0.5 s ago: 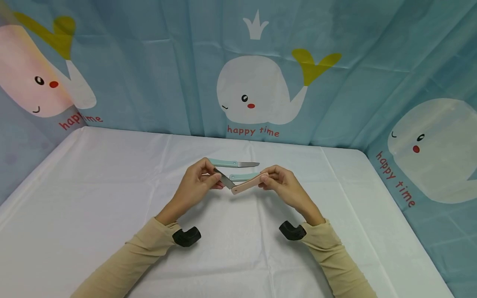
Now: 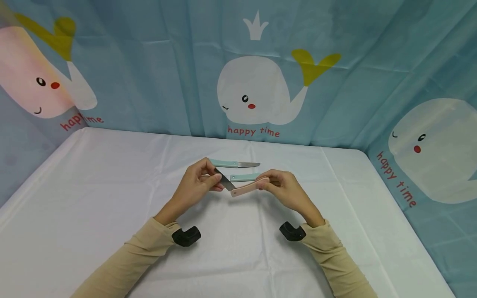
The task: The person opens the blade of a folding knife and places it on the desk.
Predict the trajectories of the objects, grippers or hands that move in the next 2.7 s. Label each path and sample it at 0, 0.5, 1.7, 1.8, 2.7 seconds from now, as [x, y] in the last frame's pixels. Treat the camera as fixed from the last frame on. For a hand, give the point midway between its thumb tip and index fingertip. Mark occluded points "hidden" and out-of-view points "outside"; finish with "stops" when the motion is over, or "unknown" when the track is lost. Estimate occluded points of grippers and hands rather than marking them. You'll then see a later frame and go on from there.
pink-handled folding knife: [238, 191] [240, 176] [243, 171] [242, 174] [235, 193]
left hand: [213, 177] [208, 168] [209, 172] [210, 176] [201, 195]
right hand: [252, 184] [259, 172] [262, 170] [262, 172] [256, 191]

